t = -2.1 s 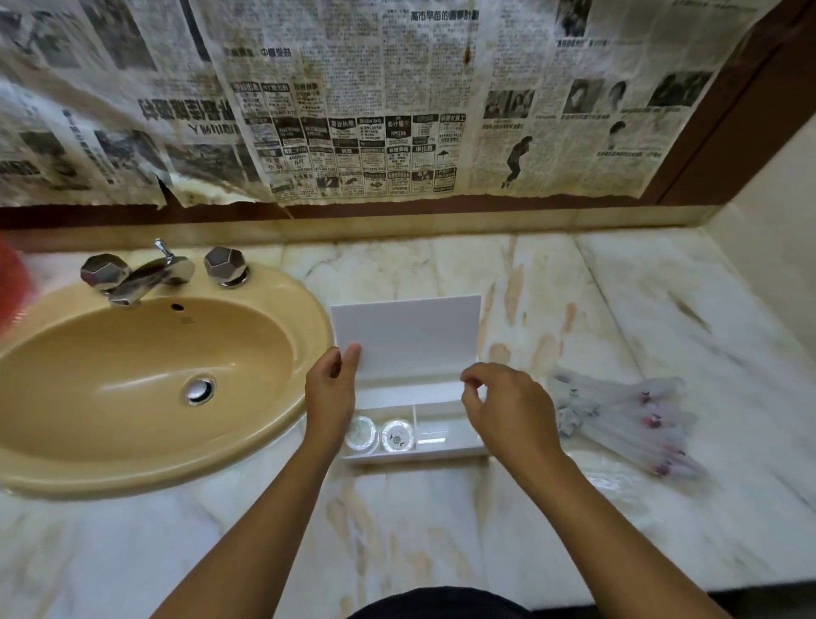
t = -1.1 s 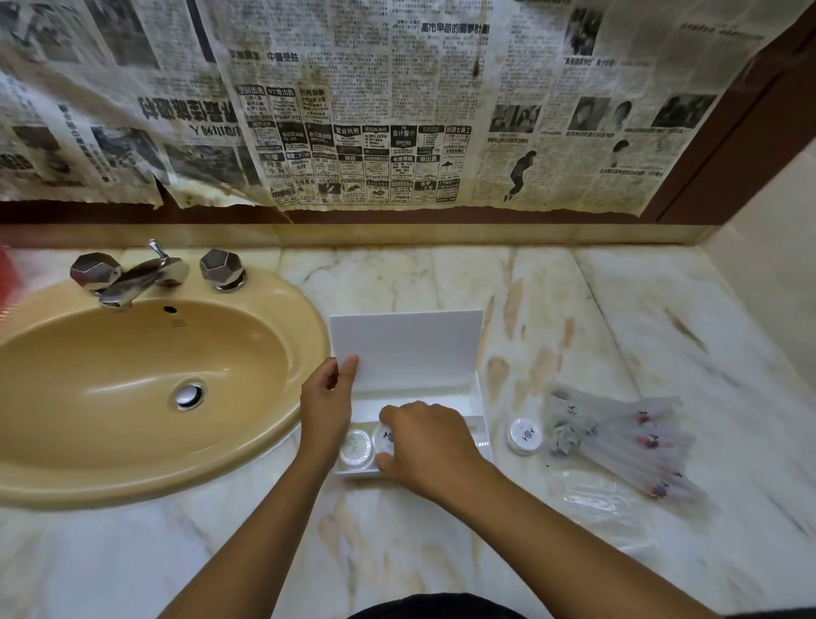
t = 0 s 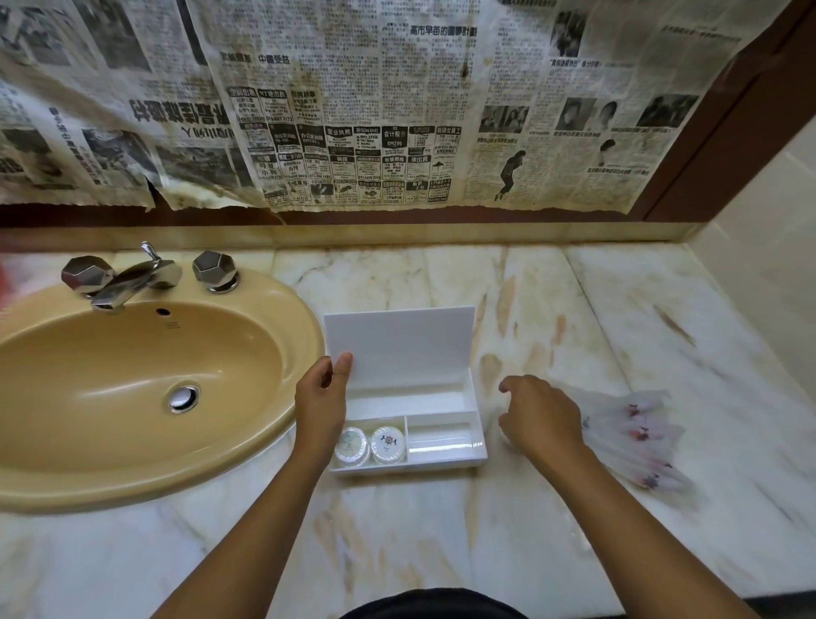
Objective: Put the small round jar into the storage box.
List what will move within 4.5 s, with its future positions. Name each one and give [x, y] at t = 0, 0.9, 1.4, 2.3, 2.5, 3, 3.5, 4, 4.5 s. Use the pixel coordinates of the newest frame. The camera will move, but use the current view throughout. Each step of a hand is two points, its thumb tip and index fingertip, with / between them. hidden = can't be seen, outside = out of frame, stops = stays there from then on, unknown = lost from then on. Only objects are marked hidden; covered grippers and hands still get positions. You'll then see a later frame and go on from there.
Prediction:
small round jar: [467, 429] [391, 430] [376, 447] [386, 445] [386, 445] hidden hidden hidden hidden
small round jar: hidden [514, 432] [514, 432] [508, 428] [507, 415] [387, 438] stops
small round jar: hidden hidden hidden hidden hidden [516, 431] [516, 431] [507, 414] [498, 398]
right hand: [515, 407]/[501, 381] [383, 437]/[390, 417] [400, 441]/[392, 446] [518, 427]/[509, 411] [506, 420]/[508, 400] [382, 442]/[383, 420] [406, 431]/[402, 428] [515, 435]/[502, 410] [489, 403]/[491, 377]

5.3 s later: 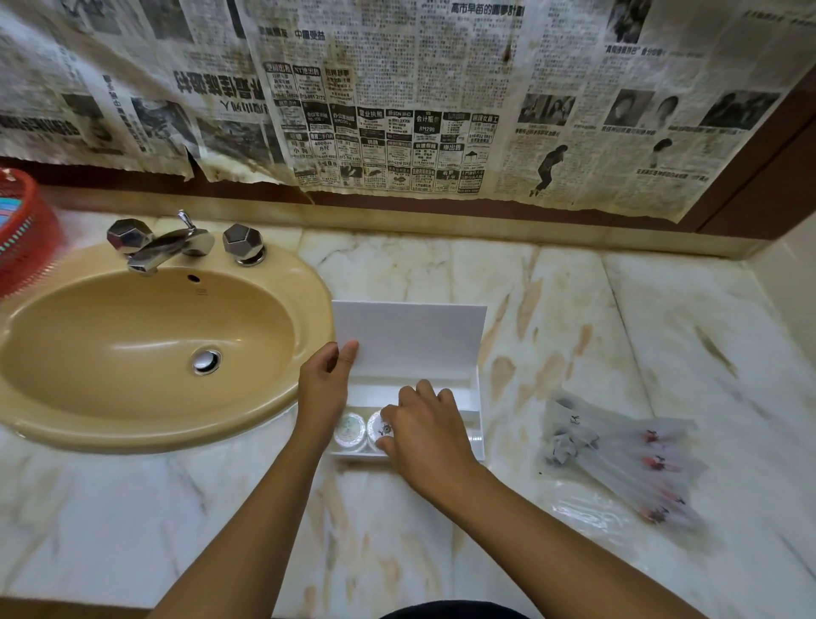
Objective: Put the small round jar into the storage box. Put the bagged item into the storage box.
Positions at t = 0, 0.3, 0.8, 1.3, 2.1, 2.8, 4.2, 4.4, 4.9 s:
bagged toothbrush: hidden hidden hidden hidden [570, 406] [574, 389] [427, 392] [439, 391] [413, 392]
left hand: [352, 340]/[339, 375] [351, 342]/[341, 376] [352, 341]/[339, 377] [355, 349]/[344, 383] [356, 347]/[350, 380] [356, 347]/[347, 380] [352, 339]/[350, 377] [352, 341]/[350, 378] [352, 342]/[355, 367]
right hand: [375, 425]/[383, 413] [388, 444]/[393, 439] [402, 445]/[401, 458] [501, 395]/[493, 377] [603, 427]/[593, 427] [595, 398]/[585, 402] [394, 405]/[394, 414] [396, 397]/[396, 401] [525, 408]/[518, 384]

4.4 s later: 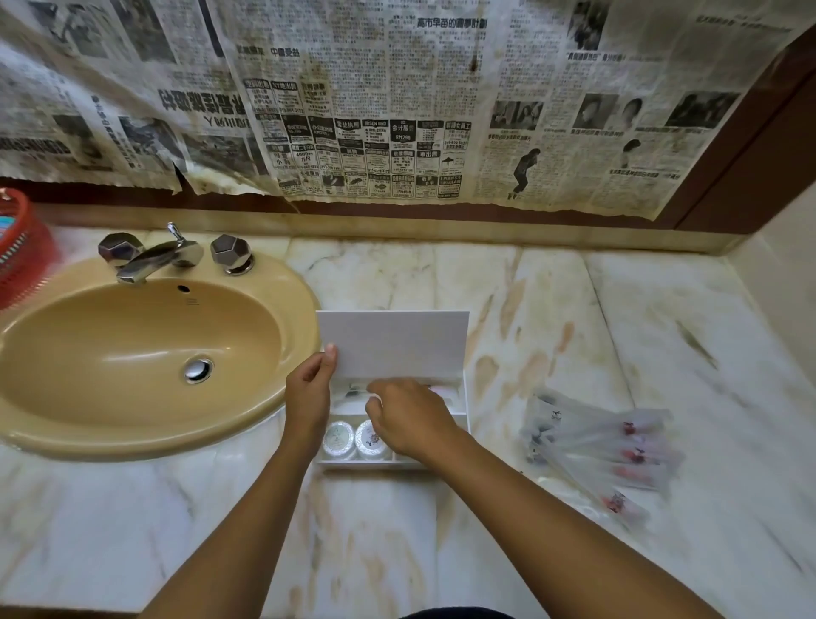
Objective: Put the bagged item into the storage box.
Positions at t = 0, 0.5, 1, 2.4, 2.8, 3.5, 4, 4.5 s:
bagged toothbrush: [421, 391] [395, 392] [395, 392] hidden hidden hidden hidden hidden
bagged toothbrush: [585, 480] [585, 480] [533, 433] [441, 394] [365, 400] [391, 398] stops
bagged toothbrush: [602, 430] [602, 430] [602, 430] [602, 430] [602, 430] [617, 430] [524, 375] [400, 325]
right hand: [376, 396]/[377, 400] [501, 403]/[494, 380] [550, 428]/[522, 405] [349, 379]/[363, 392] [381, 393]/[380, 384] [555, 441]/[545, 424] [529, 370]/[522, 367] [411, 321]/[402, 319]

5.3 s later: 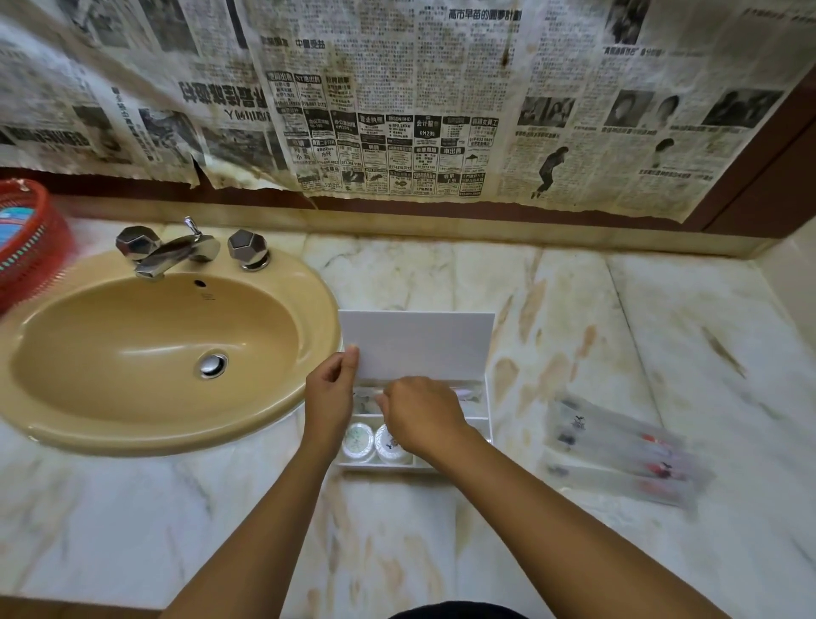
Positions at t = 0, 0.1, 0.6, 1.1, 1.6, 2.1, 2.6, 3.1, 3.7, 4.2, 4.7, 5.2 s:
bagged toothbrush: [440, 392] [431, 391] [416, 396] [416, 396] [416, 396] hidden hidden hidden hidden hidden hidden hidden
bagged toothbrush: [617, 425] [617, 425] [617, 425] [637, 427] [508, 312] [377, 370] [380, 387] [388, 396] [417, 396] stops
bagged toothbrush: [622, 445] [622, 445] [622, 445] [622, 445] [622, 445] [622, 445] [622, 445] [622, 445] [622, 445] [644, 452] [648, 443] [591, 418]
right hand: [380, 391]/[390, 400] [379, 400]/[395, 415] [510, 363]/[500, 346] [584, 404]/[566, 392] [521, 307]/[509, 293] [392, 365]/[386, 366] [419, 396]/[412, 408] [383, 405]/[402, 419] [572, 408]/[559, 380] [569, 411]/[552, 398] [575, 411]/[563, 404] [563, 410]/[554, 394]

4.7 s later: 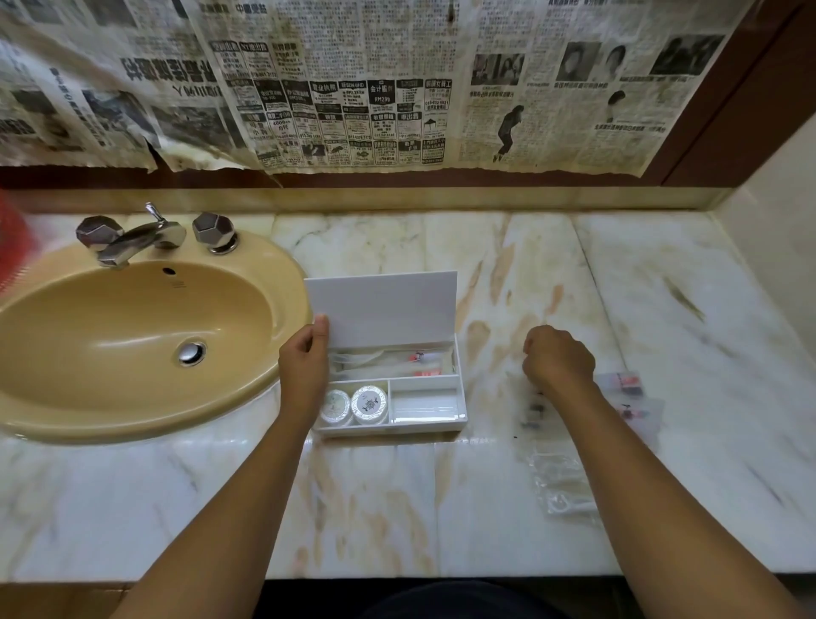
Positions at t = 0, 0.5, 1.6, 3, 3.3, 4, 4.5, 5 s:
bagged toothbrush: [603, 380] [555, 363] [394, 352] [388, 358] [388, 358] [388, 358] [388, 358] hidden
bagged toothbrush: [617, 412] [617, 412] [617, 412] [611, 409] [576, 388] [506, 342] [361, 311] [357, 358]
bagged toothbrush: [593, 426] [593, 426] [593, 426] [593, 426] [590, 407] [531, 376] stops
right hand: [543, 364]/[533, 359] [532, 363]/[523, 350] [378, 361]/[369, 366] [543, 424]/[532, 382] [518, 390]/[508, 375] [539, 351]/[518, 351] [382, 316]/[377, 319] [381, 362]/[376, 365]

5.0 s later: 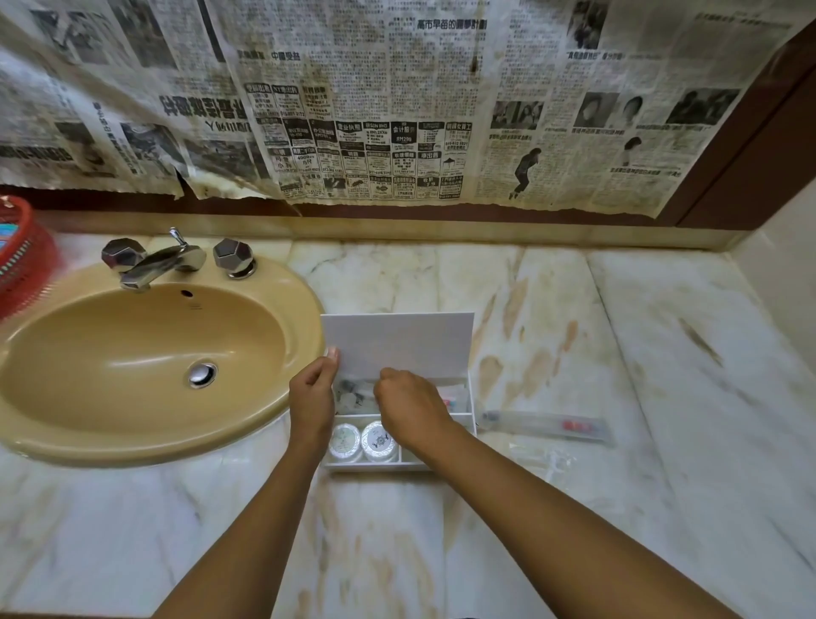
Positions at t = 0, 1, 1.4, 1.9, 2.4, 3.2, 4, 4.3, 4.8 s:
bagged toothbrush: [369, 392] [396, 391] [399, 396] [399, 396] hidden hidden hidden hidden hidden
bagged toothbrush: [546, 426] [546, 426] [575, 441] [479, 335] [402, 395] [388, 398] [395, 398] [394, 397] [403, 398]
right hand: [392, 397]/[388, 400] [442, 375]/[431, 375] [525, 427]/[508, 417] [474, 325]/[476, 340] [387, 394]/[375, 394] [370, 398]/[399, 406] [401, 405]/[406, 400] [412, 398]/[423, 390] [517, 465]/[532, 440]

